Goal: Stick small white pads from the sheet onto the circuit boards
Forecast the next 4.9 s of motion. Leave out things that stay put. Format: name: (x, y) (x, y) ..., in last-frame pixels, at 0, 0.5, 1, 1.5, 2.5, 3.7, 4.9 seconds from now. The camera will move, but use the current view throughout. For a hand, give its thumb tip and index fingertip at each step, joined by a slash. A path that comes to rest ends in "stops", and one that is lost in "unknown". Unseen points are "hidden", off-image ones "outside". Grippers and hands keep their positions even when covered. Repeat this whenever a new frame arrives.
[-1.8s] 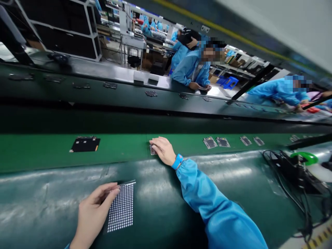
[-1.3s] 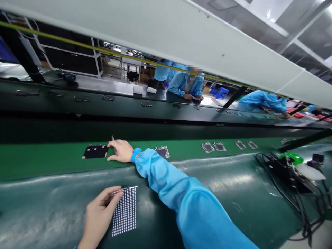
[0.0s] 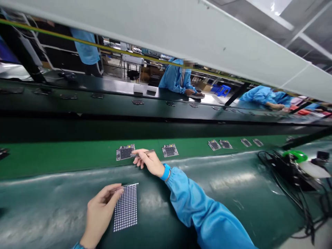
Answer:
metal tweezers: (144, 153) (142, 163) (133, 172) (145, 163) (140, 181) (141, 181) (145, 167)
right hand: (139, 152)/(132, 153) (135, 168)/(134, 164) (128, 175)/(129, 174) (136, 170)/(139, 168) (130, 189)/(132, 180) (130, 189)/(133, 183) (139, 175)/(140, 170)

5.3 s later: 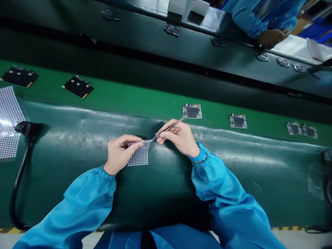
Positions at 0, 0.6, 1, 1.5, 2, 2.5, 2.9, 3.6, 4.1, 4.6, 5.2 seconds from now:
sheet of small white pads: (139, 153) (139, 153) (138, 155) (158, 150) (158, 152) (156, 152) (156, 152) (147, 147) (140, 143) stops
metal tweezers: (168, 129) (169, 128) (191, 118) (216, 105) (219, 107) (224, 110) (227, 111) (220, 119) (177, 117) (167, 118) (169, 114)
left hand: (142, 142)/(140, 140) (142, 142)/(140, 140) (139, 142)/(137, 139) (160, 139)/(156, 135) (158, 139)/(155, 135) stops
right hand: (159, 133)/(161, 132) (158, 134)/(161, 133) (184, 120)/(185, 120) (206, 103)/(210, 104) (208, 105)/(213, 106) (213, 108)/(215, 110) (216, 109)/(219, 110) (213, 117)/(205, 110) (167, 121)/(166, 118) (156, 125)/(158, 123) (158, 116)/(160, 116)

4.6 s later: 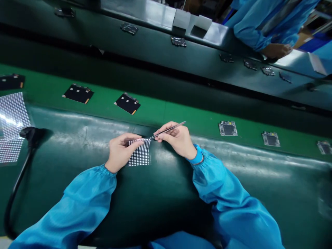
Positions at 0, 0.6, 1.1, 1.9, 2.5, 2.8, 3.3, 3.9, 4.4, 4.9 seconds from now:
metal tweezers: (168, 129) (170, 125) (153, 100) (155, 91) (165, 95) (161, 94) (158, 103) (160, 107) (165, 106) (174, 103)
black-backed circuit board: (128, 104) (128, 104) (137, 105) stops
right hand: (157, 135)/(159, 133) (159, 127)/(161, 126) (143, 115)/(146, 107) (148, 99)/(143, 88) (158, 93)/(158, 98) (150, 92)/(154, 96) (149, 103)/(151, 104) (154, 108)/(154, 108) (158, 106)/(160, 107) (165, 103)/(167, 106)

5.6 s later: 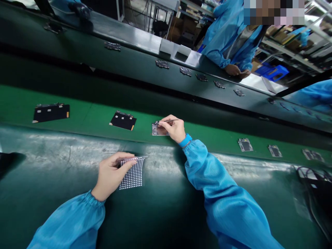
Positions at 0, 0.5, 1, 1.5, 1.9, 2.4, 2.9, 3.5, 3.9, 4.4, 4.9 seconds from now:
metal tweezers: (168, 121) (175, 117) (170, 118) (180, 114) (158, 121) (161, 118) (142, 104) (119, 95) (107, 92) (169, 135) (159, 146)
black-backed circuit board: (123, 121) (123, 121) (123, 121) (123, 121) (141, 124) (146, 124) (146, 120) (153, 126) stops
black-backed circuit board: (51, 113) (51, 113) (51, 113) (51, 113) (51, 113) (51, 113) (51, 113) (98, 112) (113, 118) stops
left hand: (135, 159)/(133, 156) (135, 160)/(132, 157) (134, 160)/(131, 156) (135, 160)/(132, 156) (134, 159)/(132, 156) (135, 158)/(134, 156) (137, 157)/(136, 154) (142, 155)/(139, 150) (140, 154)/(137, 150) (134, 158)/(132, 155) (134, 158)/(132, 156)
right hand: (160, 121)/(161, 123) (166, 115)/(167, 119) (162, 124)/(164, 121) (173, 116)/(172, 115) (148, 133)/(151, 126) (153, 131)/(155, 125) (131, 126)/(134, 117) (111, 114)/(111, 104) (101, 105)/(94, 97) (165, 131)/(160, 132) (149, 151)/(150, 148)

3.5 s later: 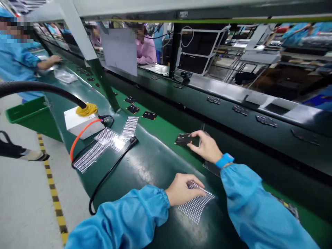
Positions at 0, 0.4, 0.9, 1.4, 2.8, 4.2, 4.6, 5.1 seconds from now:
metal tweezers: (202, 133) (200, 130) (252, 195) (236, 200) (259, 185) (233, 198) (233, 197) (238, 170)
black-backed circuit board: (184, 139) (185, 146) stops
left hand: (208, 195)/(204, 188) (206, 193)/(202, 187) (198, 192)/(196, 188) stops
right hand: (189, 144)/(192, 137) (192, 137)/(189, 130) (249, 187)/(237, 184) (224, 197)/(223, 195) (244, 177)/(250, 180) (226, 197)/(227, 195) (220, 194)/(221, 195) (225, 166)/(229, 169)

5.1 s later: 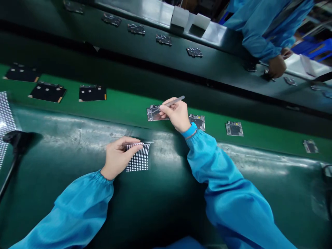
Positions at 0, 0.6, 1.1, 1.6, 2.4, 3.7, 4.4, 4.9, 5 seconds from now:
metal tweezers: (169, 104) (171, 102) (175, 105) (146, 91) (140, 88) (169, 123) (163, 131) stops
black-backed circuit board: (93, 93) (93, 93) (93, 93) (93, 93) (110, 99) (145, 115) stops
left hand: (140, 145)/(139, 142) (141, 145)/(139, 142) (141, 145)/(139, 142) (145, 144)/(143, 141) (148, 140)/(145, 136) (143, 142)/(141, 140) (141, 144)/(139, 142) stops
right hand: (158, 106)/(163, 106) (160, 103)/(165, 103) (164, 106)/(169, 106) (139, 101)/(138, 94) (133, 101)/(135, 91) (161, 127)/(162, 122) (147, 138)/(153, 136) stops

